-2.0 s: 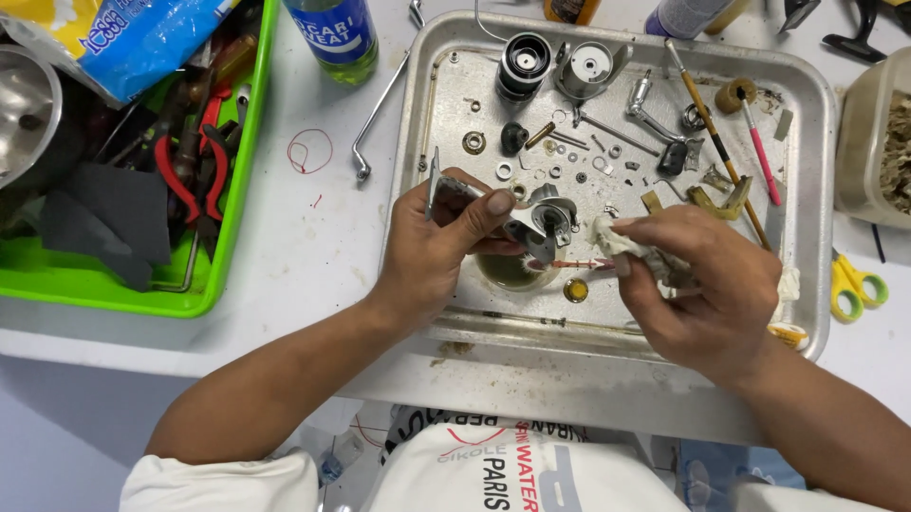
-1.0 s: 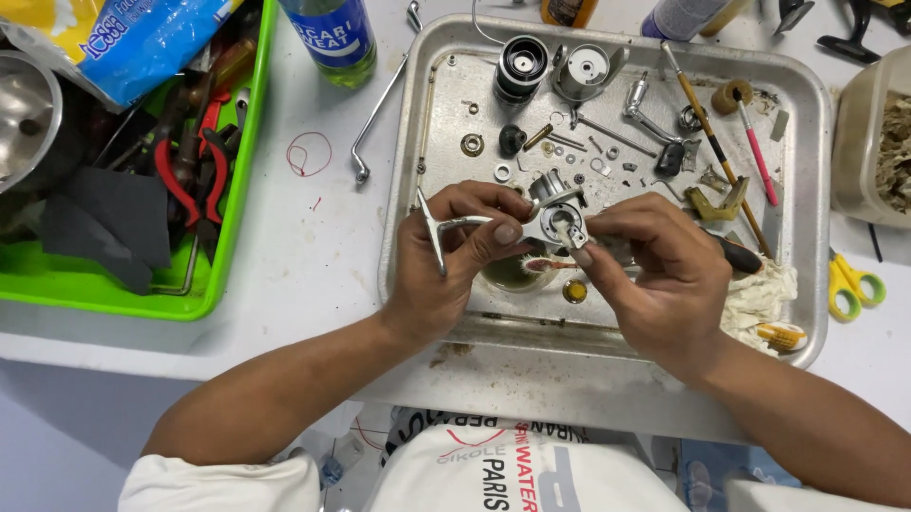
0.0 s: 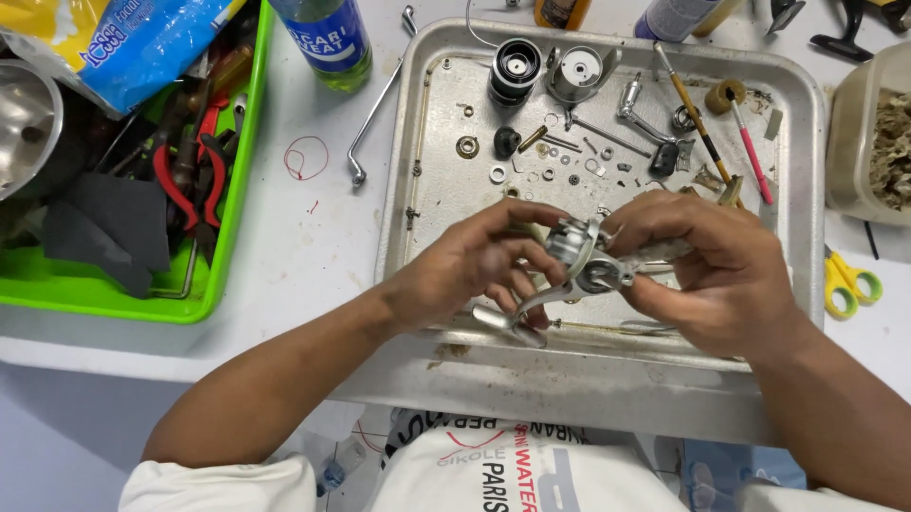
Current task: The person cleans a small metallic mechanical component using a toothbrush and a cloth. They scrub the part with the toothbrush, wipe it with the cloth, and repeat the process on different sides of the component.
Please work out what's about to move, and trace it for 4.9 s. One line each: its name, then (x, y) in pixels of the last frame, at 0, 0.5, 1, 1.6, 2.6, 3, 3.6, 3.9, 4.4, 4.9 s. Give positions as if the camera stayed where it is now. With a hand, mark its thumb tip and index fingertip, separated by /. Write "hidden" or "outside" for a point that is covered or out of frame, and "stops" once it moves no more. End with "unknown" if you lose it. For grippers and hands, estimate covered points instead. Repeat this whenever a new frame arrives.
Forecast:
silver fishing reel body: (576, 263) (535, 257) (536, 265) (542, 278) (536, 255) (533, 254) (512, 230) (520, 230) (528, 240) (539, 260)
small stained white cloth: (658, 255) (612, 274) (593, 292) hidden hidden hidden (563, 280) (586, 278) (619, 262) (611, 237)
left hand: (519, 274)/(560, 224) (539, 292)/(555, 234) (541, 299)/(562, 247) (554, 309)/(570, 266) (531, 280)/(551, 248) (532, 281)/(548, 249) (509, 256)/(528, 223) (517, 255)/(532, 235) (533, 269)/(537, 231) (552, 290)/(549, 239)
right hand: (619, 280)/(615, 244) (598, 281)/(613, 261) (569, 280)/(572, 262) (566, 293)/(570, 273) (567, 269)/(572, 254) (551, 281)/(567, 265) (603, 284)/(596, 286) (552, 291)/(576, 261) (579, 272)/(588, 242) (588, 256)/(585, 235)

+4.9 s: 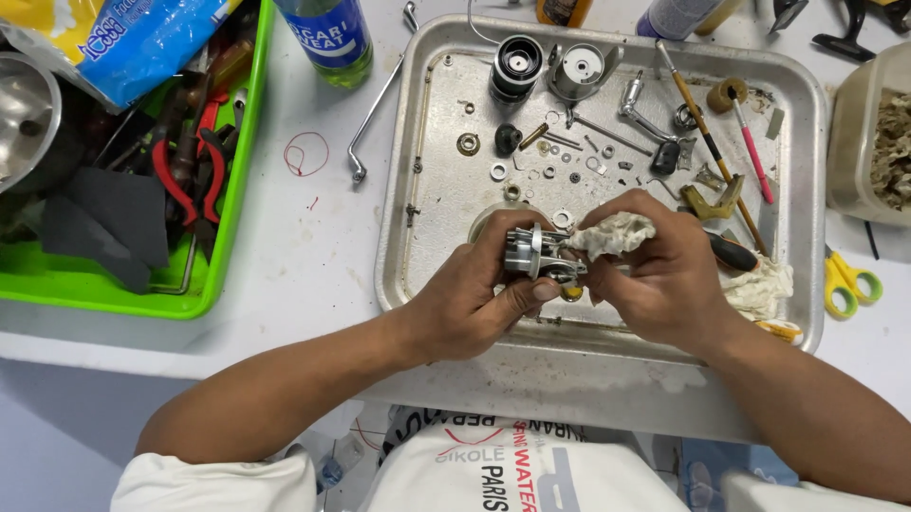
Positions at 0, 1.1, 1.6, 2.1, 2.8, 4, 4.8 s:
silver fishing reel body: (541, 257) (528, 297) (540, 309) (545, 314) (551, 327) (503, 243) (489, 229)
small stained white cloth: (612, 235) (579, 289) (578, 300) (675, 253) hidden (634, 277) (634, 277)
red and white toothbrush: (617, 264) (617, 264) (617, 264) (617, 264) (617, 264) (586, 265) (596, 245)
left hand: (554, 287)/(550, 236) (536, 268)/(545, 263) (545, 279)/(553, 272) (542, 294)/(536, 306) (539, 299)/(538, 322) (480, 210)/(490, 201) (463, 201)/(476, 192)
right hand: (590, 254)/(586, 233) (596, 308)/(581, 290) (574, 324)/(584, 304) (663, 245)/(657, 235) (562, 362)/(561, 290) (598, 276)/(607, 256) (622, 256)/(613, 227)

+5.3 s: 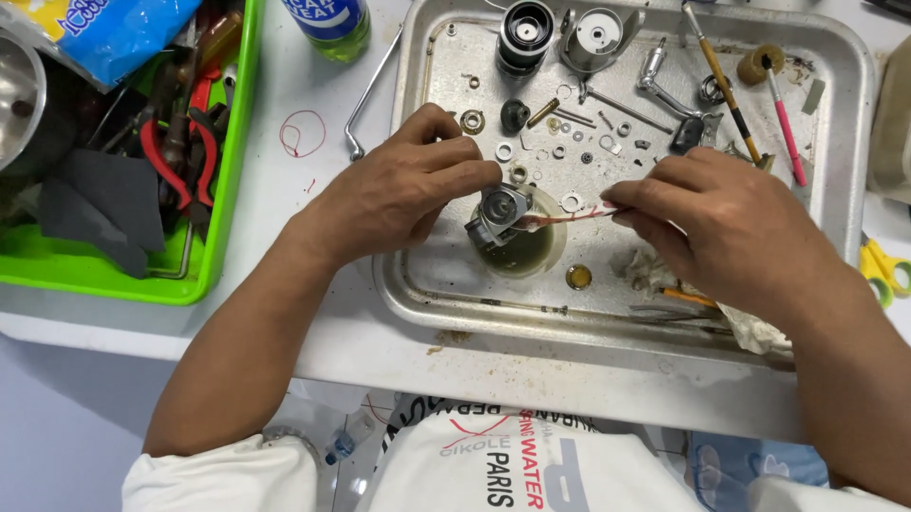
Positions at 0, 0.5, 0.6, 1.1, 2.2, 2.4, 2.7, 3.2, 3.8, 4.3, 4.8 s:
silver fishing reel body: (497, 215) (493, 220) (491, 212) (485, 210) (503, 234) (510, 231) (510, 215) (497, 216) (495, 220) (493, 219) (500, 220)
red and white toothbrush: (598, 213) (590, 215) (605, 204) (587, 217) (590, 209) (576, 201) (572, 187) (588, 188) (581, 188) (600, 179) (581, 197)
left hand: (445, 174)/(492, 179) (441, 179)/(486, 184) (437, 174)/(485, 179) (427, 169)/(479, 174) (456, 195)/(515, 202) (468, 187)/(520, 200) (474, 173)/(504, 187) (455, 179)/(503, 188) (463, 185)/(499, 195) (470, 188)/(503, 194) (462, 188)/(508, 194)
right hand: (619, 218)/(605, 195) (613, 219)/(598, 196) (630, 212)/(614, 190) (614, 225)/(601, 200) (620, 168)/(596, 178) (610, 154)/(583, 173) (607, 131)/(574, 153) (645, 164)/(595, 161) (630, 154)/(581, 160) (634, 162)/(605, 156) (608, 212)/(579, 185)

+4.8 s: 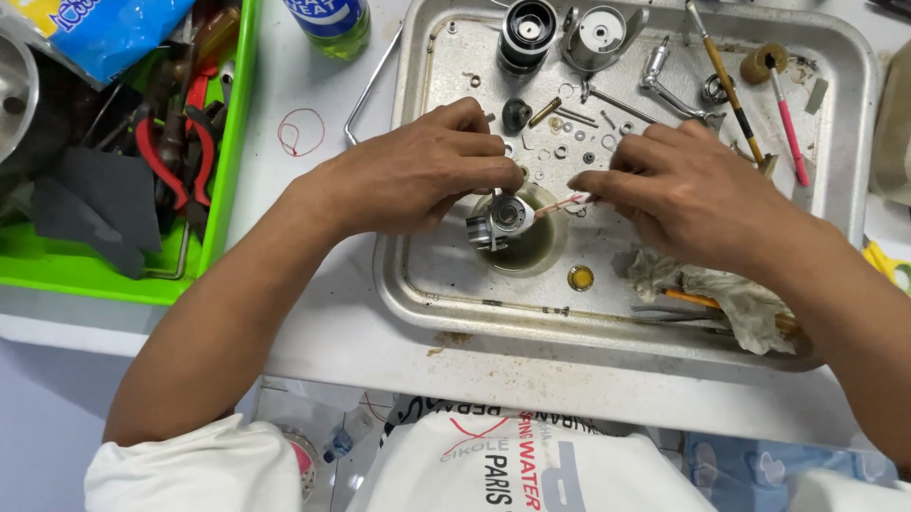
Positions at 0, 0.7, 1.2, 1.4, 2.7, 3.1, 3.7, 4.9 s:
red and white toothbrush: (584, 198) (585, 217) (572, 201) (590, 195) (580, 233) (573, 242) (581, 251) (577, 228)
left hand: (464, 188)/(511, 195) (459, 186)/(497, 186) (462, 186)/(508, 198) (447, 188)/(499, 197) (444, 186)/(485, 186) (428, 197)/(482, 183) (446, 193)/(489, 183) (452, 213)/(502, 200)
right hand: (610, 212)/(581, 184) (622, 190)/(589, 191) (626, 174)/(573, 170) (633, 160)/(597, 165) (610, 254)/(600, 211) (604, 264)/(595, 215) (605, 273)/(607, 236) (612, 242)/(604, 211)

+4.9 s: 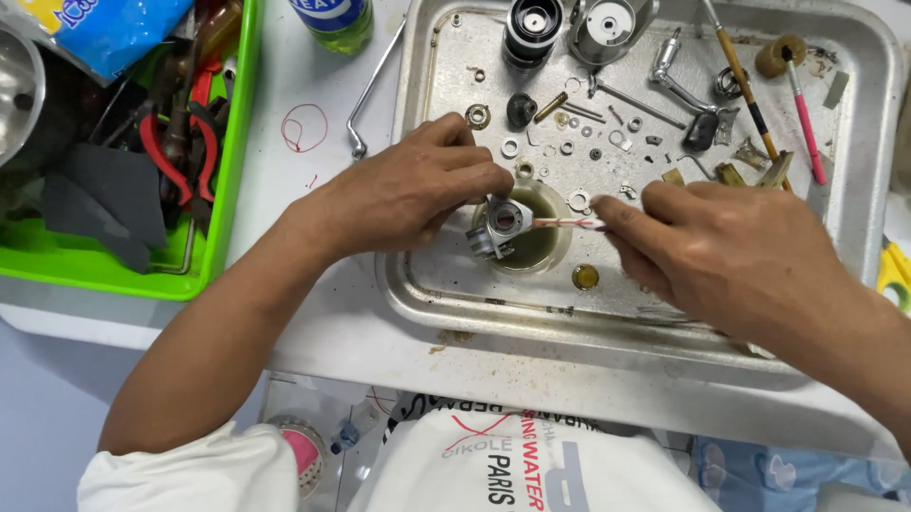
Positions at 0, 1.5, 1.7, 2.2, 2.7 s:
red and white toothbrush: (587, 223) (579, 197) (587, 213) (602, 195) (658, 213)
left hand: (459, 207)/(509, 195) (469, 192)/(511, 196) (469, 190)/(511, 198) (481, 190)/(515, 202) (463, 157)/(505, 180)
right hand: (622, 238)/(614, 207) (597, 198)/(573, 178) (609, 221)/(575, 201) (626, 193)/(603, 177) (702, 224)/(666, 179)

